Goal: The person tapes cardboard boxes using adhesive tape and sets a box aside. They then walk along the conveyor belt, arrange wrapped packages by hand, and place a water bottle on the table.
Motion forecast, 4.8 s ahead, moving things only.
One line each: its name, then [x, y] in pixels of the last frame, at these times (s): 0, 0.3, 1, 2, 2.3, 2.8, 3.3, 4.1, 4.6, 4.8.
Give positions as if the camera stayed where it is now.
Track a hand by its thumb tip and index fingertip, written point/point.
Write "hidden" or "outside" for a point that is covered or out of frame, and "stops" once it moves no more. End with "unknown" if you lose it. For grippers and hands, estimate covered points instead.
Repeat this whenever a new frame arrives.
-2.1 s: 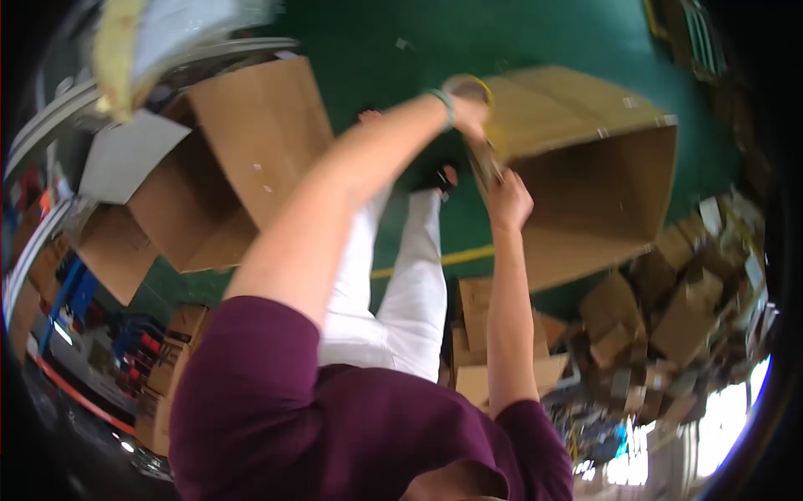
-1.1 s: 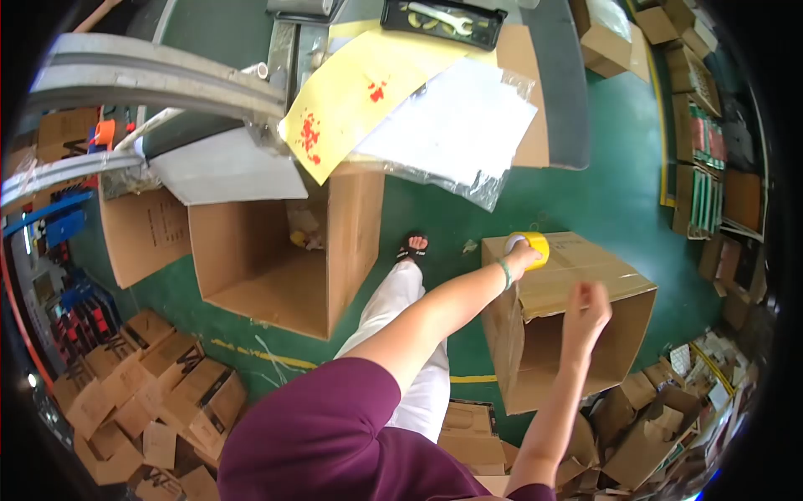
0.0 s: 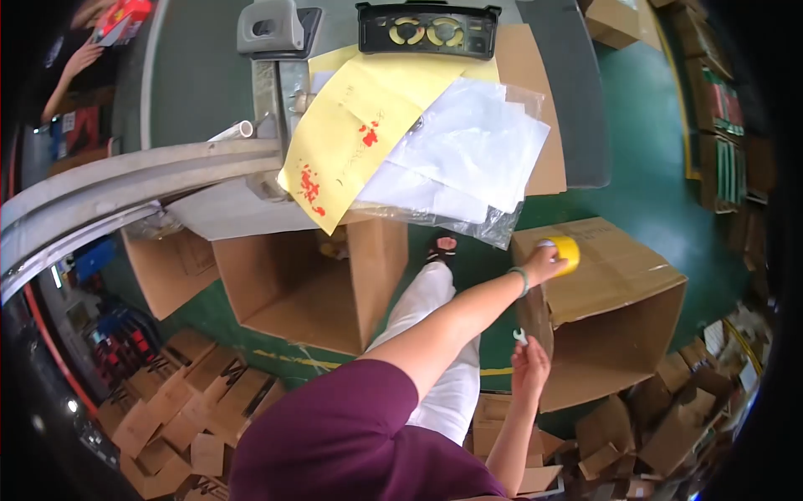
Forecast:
yellow tape roll: [558, 256] [576, 261] [548, 234] [542, 232] [542, 224] [530, 217] [524, 229] [524, 214] [525, 245] [516, 251]
large open taped cardboard box: [597, 307] [597, 307] [597, 307] [597, 307] [597, 307] [597, 307] [597, 307] [586, 290] [593, 302] [594, 302]
small metal cutter: [519, 337] [521, 297] [497, 302] [510, 286] [555, 237] [517, 288] [534, 271] [522, 294] [514, 309] [511, 315]
left hand: [567, 262]/[563, 257] [559, 291]/[561, 279] [544, 255]/[541, 251] [540, 256]/[536, 249] [539, 249]/[536, 244] [535, 240]/[528, 233] [533, 249]/[523, 245] [535, 234]/[525, 232] [521, 269]/[517, 268] [519, 272]/[512, 271]
right hand: [535, 341]/[531, 334] [523, 309]/[524, 301] [500, 307]/[495, 306] [507, 290]/[501, 290] [543, 250]/[543, 246] [514, 295]/[511, 294] [531, 275]/[531, 275] [512, 308]/[514, 305] [519, 363]/[522, 359] [505, 325]/[506, 322]

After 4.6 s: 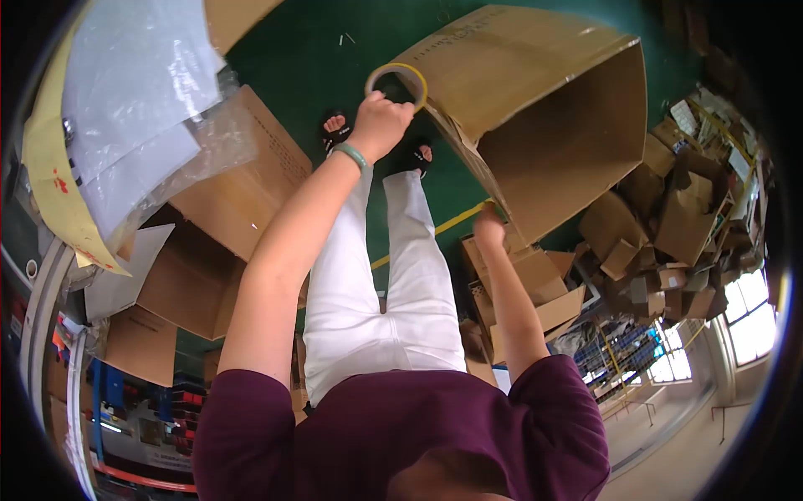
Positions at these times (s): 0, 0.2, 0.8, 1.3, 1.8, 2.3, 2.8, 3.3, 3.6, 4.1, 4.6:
yellow tape roll: [397, 88] [388, 100] [385, 111] [380, 120] [320, 68] [305, 196] [355, 306] [261, 388] [191, 403] [150, 404] [137, 394]
small metal cutter: [433, 165] [434, 173] [428, 187] [417, 119] [404, 169] [392, 218] [381, 262] [277, 397] hidden hidden hidden
left hand: [408, 118]/[402, 120] [408, 124]/[398, 127] [404, 132]/[393, 134] [396, 141]/[387, 140] [343, 81]/[333, 84] [316, 205]/[313, 200] [318, 346]/[322, 329] [288, 423]/[273, 421] [212, 426]/[203, 427] [166, 425]/[161, 422] [151, 417]/[147, 414]
right hand: [478, 216]/[479, 210] [430, 190]/[430, 185] [424, 198]/[424, 193] [407, 137]/[408, 132] [424, 114]/[425, 102] [421, 110]/[435, 95] [384, 268]/[397, 263] [289, 400]/[276, 397] [202, 436]/[190, 438] [161, 432]/[157, 434] [150, 422]/[150, 422]

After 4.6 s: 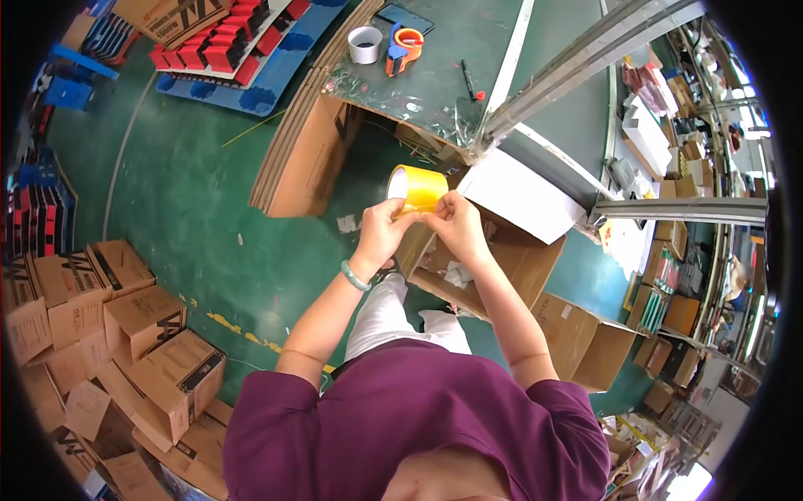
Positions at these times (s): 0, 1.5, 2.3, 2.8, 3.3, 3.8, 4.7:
yellow tape roll: [418, 189] [435, 86] [439, 72] stops
large open taped cardboard box: [582, 342] [582, 342] [582, 342] [582, 342] [586, 346] [592, 346] [651, 315]
small metal cutter: hidden [531, 322] [551, 352] [616, 311] [628, 235] [634, 228] hidden
left hand: [414, 214]/[412, 205] [448, 111]/[448, 92] [524, 353]/[519, 350] [619, 310]/[618, 312] [625, 234]/[623, 231] [612, 305]/[609, 303] [689, 341]/[693, 330]
right hand: [425, 214]/[441, 216] [523, 310]/[522, 322] [548, 360]/[544, 354] [579, 386]/[574, 381] [583, 349]/[590, 348] [606, 340]/[603, 341] [688, 342]/[687, 341]

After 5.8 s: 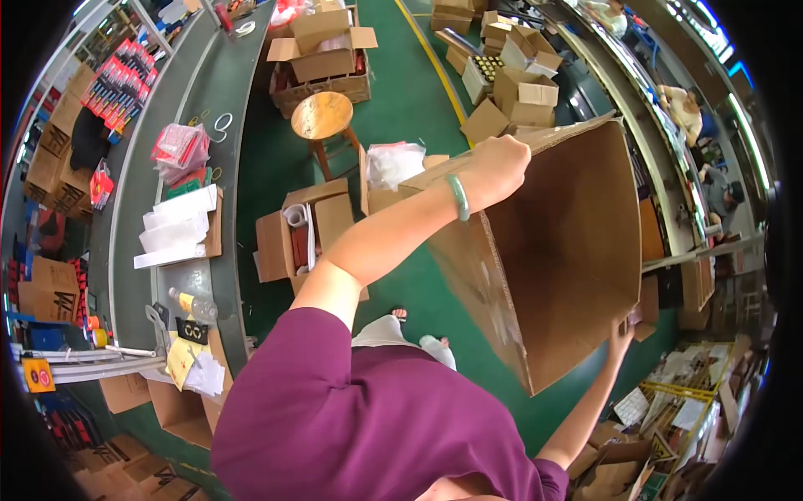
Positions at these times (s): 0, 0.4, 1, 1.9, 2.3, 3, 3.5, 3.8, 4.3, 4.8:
large open taped cardboard box: [533, 250] [525, 187] [484, 88] [438, 12] [409, 7] [396, 16] stops
left hand: [516, 165]/[512, 167] [543, 86]/[538, 86] unknown
right hand: [613, 316]/[624, 315] [568, 258]/[565, 251] unknown

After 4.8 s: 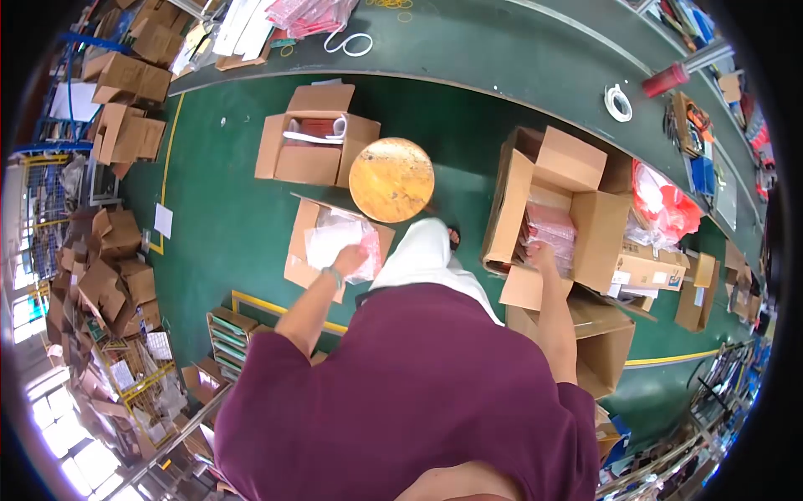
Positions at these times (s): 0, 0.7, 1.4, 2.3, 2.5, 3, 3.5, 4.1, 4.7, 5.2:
red bubble-wrapped package bundle: [301, 13] [301, 13] outside outside outside [307, 1] outside outside stops
left hand: [366, 254]/[364, 258] [328, 85]/[326, 85] outside/[283, 4] outside/[269, 3] outside/[262, 2] outside outside [392, 3]/outside [606, 94]/[615, 72] [679, 96]/[670, 78]
right hand: [527, 247]/[524, 245] [527, 276]/[525, 275] outside [535, 147]/[535, 144] [459, 52]/[457, 55] outside/[336, 5] outside outside [546, 282]/[546, 282] [366, 260]/[362, 263]

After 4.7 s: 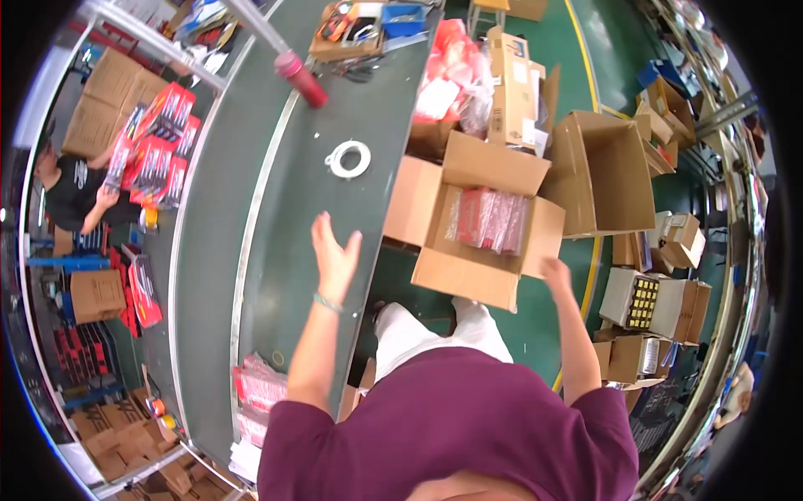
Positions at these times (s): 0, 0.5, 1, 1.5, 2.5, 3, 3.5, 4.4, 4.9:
red water bottle: [301, 79] [299, 78] [302, 80] [532, 199] [641, 297] [626, 274] [524, 353] [314, 226] [307, 200]
left hand: [354, 232]/[321, 213] [320, 72]/[298, 80] [326, 69]/[303, 66] [568, 233]/[562, 211] [648, 322]/[657, 306] [644, 296]/[645, 276] [555, 359]/[535, 354] [333, 221]/[310, 227] [326, 195]/[301, 204]
right hand: [542, 268]/[541, 263] [500, 432]/[501, 432] [489, 434]/[486, 434] [519, 417]/[516, 415] [574, 403]/[572, 400] [575, 386]/[573, 386] [633, 350]/[632, 350] [583, 331]/[581, 335] [570, 331]/[566, 331]

